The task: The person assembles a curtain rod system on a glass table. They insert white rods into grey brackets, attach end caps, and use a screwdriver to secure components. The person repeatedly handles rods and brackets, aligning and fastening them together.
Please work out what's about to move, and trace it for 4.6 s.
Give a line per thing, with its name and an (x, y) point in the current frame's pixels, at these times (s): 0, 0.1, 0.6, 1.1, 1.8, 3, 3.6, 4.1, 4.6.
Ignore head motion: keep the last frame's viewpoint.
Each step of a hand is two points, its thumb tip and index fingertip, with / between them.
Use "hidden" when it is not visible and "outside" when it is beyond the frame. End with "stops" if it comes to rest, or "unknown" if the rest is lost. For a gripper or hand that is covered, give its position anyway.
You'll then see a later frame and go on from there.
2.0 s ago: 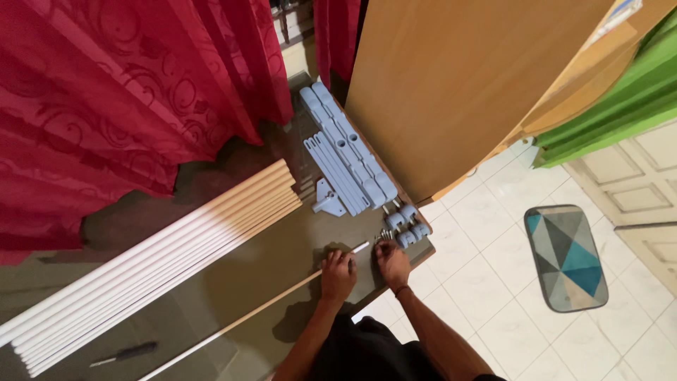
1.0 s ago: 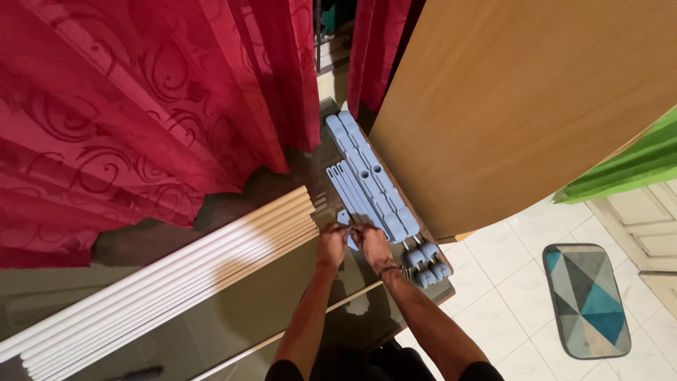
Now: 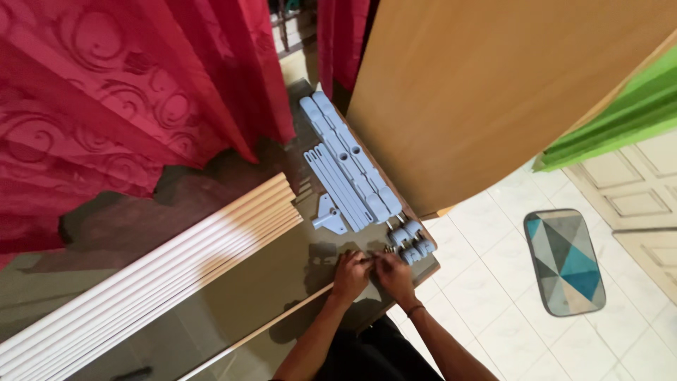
thin white rod: (264, 327) (268, 326) (265, 326) (241, 342) (228, 353) (176, 322) (177, 298) (171, 294) (171, 292)
left hand: (368, 268)/(372, 263) (372, 271)/(375, 266) (370, 273)/(376, 266) (323, 293)/(321, 281) (276, 325)/(278, 307) (153, 348)/(149, 336) (147, 318)/(151, 311) (143, 313)/(143, 304) (130, 351)/(126, 343)
right hand: (378, 260)/(377, 254) (381, 269)/(380, 262) (379, 270)/(375, 267) (383, 265)/(384, 260) (299, 324)/(293, 308) (241, 284)/(241, 274) (236, 267)/(235, 258) (244, 254)/(242, 249) (228, 276)/(227, 264)

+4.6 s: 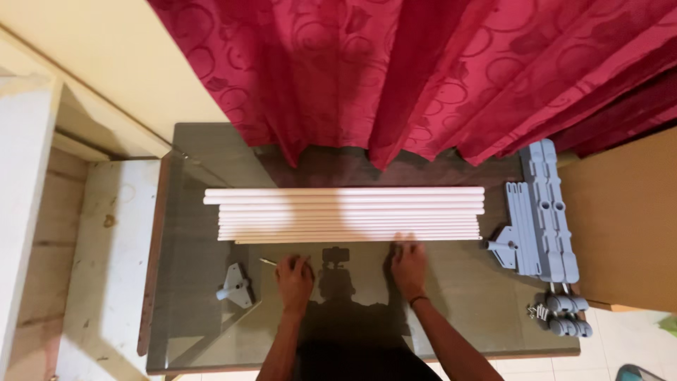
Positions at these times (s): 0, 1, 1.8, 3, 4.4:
grey triangular bracket: (235, 287) (267, 313) (426, 318) (500, 273) (490, 280)
grey triangular bracket: (504, 248) (504, 248) (504, 248) (508, 246) (510, 279)
left hand: (306, 266)/(307, 258) (281, 322)/(253, 307) (415, 334)/(409, 294) (478, 284)/(492, 265) (475, 288)/(475, 265)
right hand: (399, 252)/(403, 242) (326, 311)/(322, 299) (434, 353)/(443, 325) (502, 280)/(505, 255) (517, 292)/(523, 274)

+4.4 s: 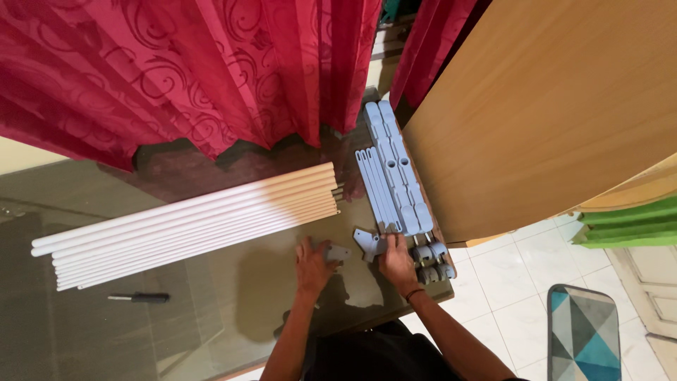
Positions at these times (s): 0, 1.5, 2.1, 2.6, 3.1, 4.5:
grey triangular bracket: (336, 253) (333, 259) (349, 263) (364, 266) (369, 259) (368, 245)
grey triangular bracket: (369, 243) (357, 246) (351, 236) (353, 227) (360, 221) (358, 216)
left hand: (335, 263)/(329, 240) (337, 269)/(320, 251) (352, 273)/(336, 254) (362, 271)/(348, 253) (357, 238)/(351, 215) (334, 331)/(335, 309)
right hand: (383, 253)/(384, 234) (368, 254)/(362, 239) (368, 249)/(354, 227) (375, 258)/(376, 244) (364, 272)/(374, 253) (367, 337)/(366, 322)

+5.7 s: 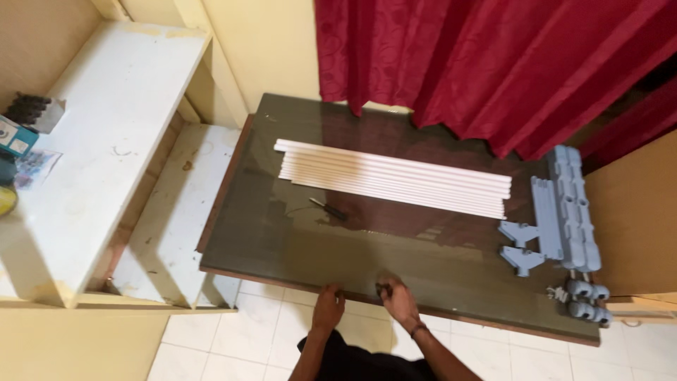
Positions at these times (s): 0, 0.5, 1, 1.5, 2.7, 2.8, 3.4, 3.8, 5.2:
thin white rod: (396, 201) (396, 201) (396, 201) (396, 201) (396, 201) (396, 201) (389, 186) (378, 193) (382, 215)
grey triangular bracket: (521, 259) (521, 259) (521, 259) (521, 259) (521, 259) (521, 259) (521, 259) (512, 246) (498, 267)
black-handled screwdriver: (329, 208) (329, 208) (329, 205) (343, 227) (487, 271) (490, 271) (488, 273) (481, 279) (481, 279)
left hand: (341, 299)/(341, 287) (313, 244)/(315, 223) (327, 229)/(331, 205) (339, 237)/(348, 229) (438, 255)/(439, 246) (443, 244)/(445, 233) (449, 211)/(451, 205) (439, 213)/(439, 210) (447, 248)/(449, 247)
right hand: (383, 290)/(381, 281) (336, 238)/(338, 214) (336, 236)/(340, 214) (348, 243)/(353, 233) (496, 285)/(502, 277) (500, 286)/(507, 278) (503, 264)/(514, 265) (503, 261)/(512, 266) (517, 269)/(510, 270)

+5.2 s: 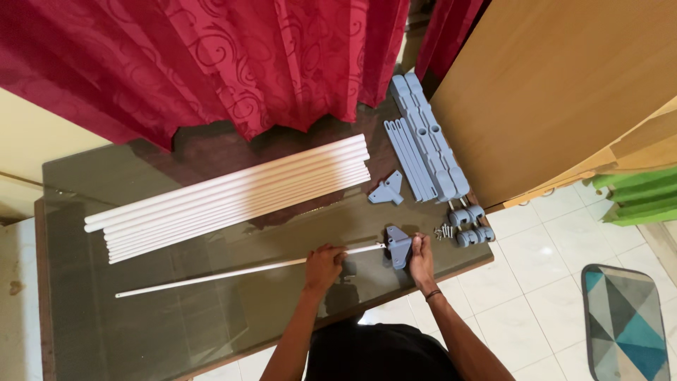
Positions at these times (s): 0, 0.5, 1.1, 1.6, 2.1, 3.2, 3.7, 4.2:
thin white rod: (251, 271) (239, 273) (237, 272) (234, 270) (244, 288) (288, 308) (293, 307) (294, 308)
grey triangular bracket: (398, 247) (406, 243) (409, 242) (408, 241) (404, 241) (388, 226) stops
left hand: (343, 255)/(345, 251) (335, 254)/(346, 245) (344, 253)/(354, 245) (346, 253)/(357, 245) (354, 254)/(357, 245) (372, 241)/(375, 228) (374, 243)/(376, 231) (374, 246)/(378, 233)
right hand: (417, 236)/(414, 235) (418, 237)/(416, 233) (422, 234)/(413, 230) (413, 237)/(406, 229) (408, 240)/(400, 230) (447, 234)/(448, 230) (436, 241)/(440, 237) (435, 241)/(437, 236)

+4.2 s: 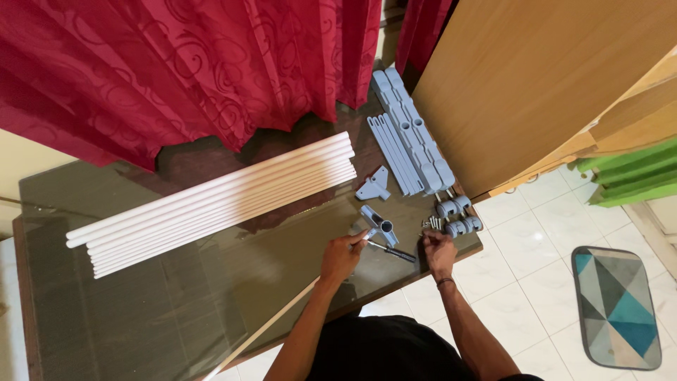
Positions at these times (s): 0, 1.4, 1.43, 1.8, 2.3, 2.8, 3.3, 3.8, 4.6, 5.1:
thin white rod: (286, 309) (287, 310) (287, 310) (295, 311) (304, 312) (305, 313) (305, 313) (303, 312) (305, 311) (298, 312)
right hand: (426, 235)/(427, 229) (421, 230)/(424, 228) (421, 230)/(424, 228) (422, 227)/(425, 226) (385, 239)/(389, 235) (385, 241)/(388, 235) (386, 240)/(389, 235) (384, 241)/(388, 237) (383, 239)/(388, 237) (396, 245)/(400, 242)

